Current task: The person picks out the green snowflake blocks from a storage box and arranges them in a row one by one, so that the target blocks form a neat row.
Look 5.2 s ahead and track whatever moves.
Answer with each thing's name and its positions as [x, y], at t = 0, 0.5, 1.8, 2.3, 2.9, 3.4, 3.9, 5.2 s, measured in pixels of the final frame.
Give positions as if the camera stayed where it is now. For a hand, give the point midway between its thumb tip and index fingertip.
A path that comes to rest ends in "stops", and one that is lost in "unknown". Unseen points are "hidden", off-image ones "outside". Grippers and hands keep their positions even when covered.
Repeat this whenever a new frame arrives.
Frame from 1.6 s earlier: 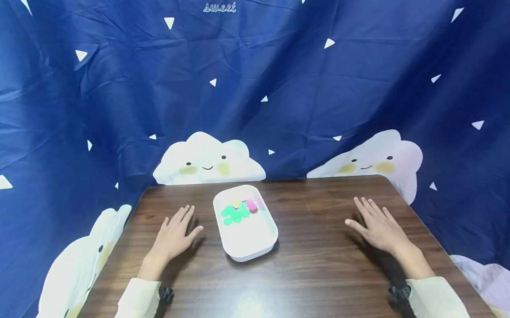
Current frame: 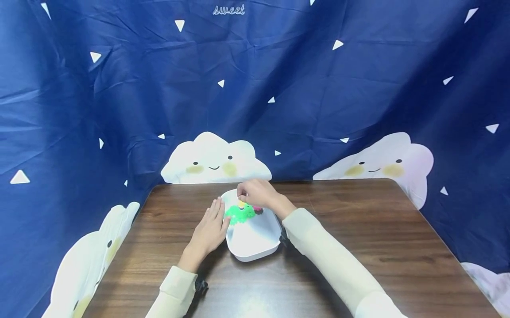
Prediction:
green snowflake block: hidden hidden [234, 211] [234, 210] [235, 202] [242, 193] [257, 185] [298, 192]
right hand: [245, 198] [239, 202] [243, 209] [244, 210] [241, 204] [247, 196] [263, 187] [303, 195]

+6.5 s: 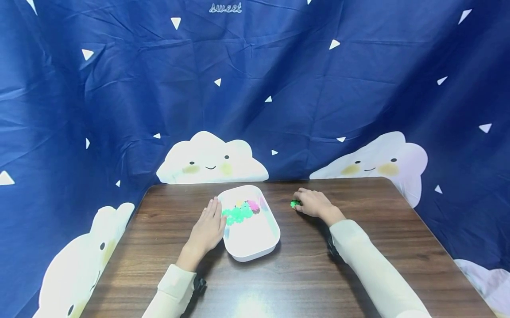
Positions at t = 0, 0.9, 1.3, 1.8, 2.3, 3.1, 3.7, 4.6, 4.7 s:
green snowflake block: [226, 213] [226, 213] [226, 213] [226, 213] [226, 212] [227, 212] [228, 207] [254, 189] [258, 188]
right hand: [299, 203] [260, 197] [241, 201] [233, 208] [233, 212] [234, 211] [234, 208] [258, 191] [263, 190]

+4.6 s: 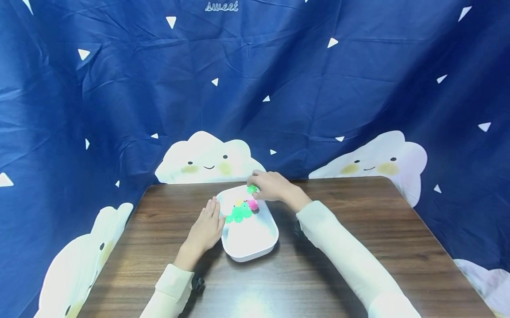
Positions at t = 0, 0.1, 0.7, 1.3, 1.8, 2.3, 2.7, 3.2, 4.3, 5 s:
green snowflake block: [252, 189] [256, 188] [283, 184] [305, 189] [312, 192] [310, 201] [309, 203] stops
right hand: [256, 191] [261, 190] [288, 185] [309, 190] [317, 194] [315, 201] stops

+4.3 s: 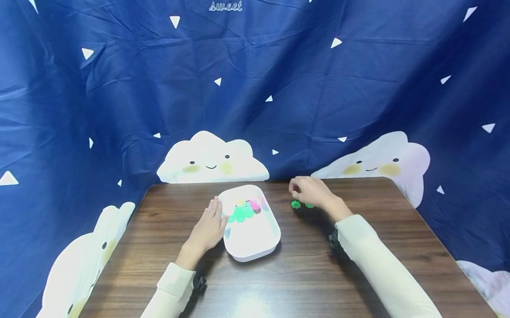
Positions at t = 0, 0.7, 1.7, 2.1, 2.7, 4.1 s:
green snowflake block: [231, 219] [231, 219] [231, 219] [231, 219] [230, 217] [231, 207]

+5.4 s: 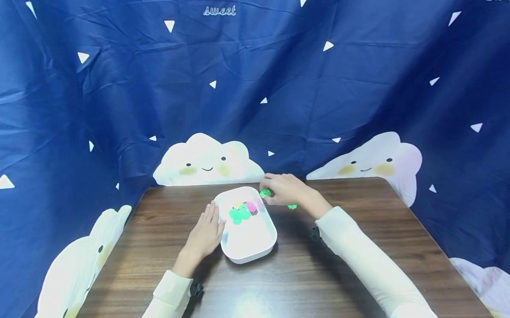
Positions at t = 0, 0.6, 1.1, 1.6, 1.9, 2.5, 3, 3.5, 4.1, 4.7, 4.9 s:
green snowflake block: [265, 193] [293, 189] [310, 190] [317, 196] [317, 201] stops
right hand: [271, 195] [298, 192] [316, 192] [323, 198] [322, 201] [322, 203] [323, 204] [314, 194] [279, 193] [250, 196] [243, 197]

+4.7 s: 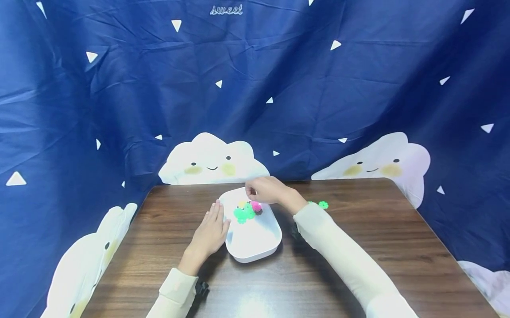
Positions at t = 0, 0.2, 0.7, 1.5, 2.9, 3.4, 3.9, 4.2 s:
green snowflake block: [238, 213] [238, 213] [238, 213] [238, 213] [235, 210] [240, 201] [257, 194] [268, 189]
right hand: [257, 196] [249, 198] [242, 204] [244, 211] [242, 210] [244, 203] [260, 196] [272, 192]

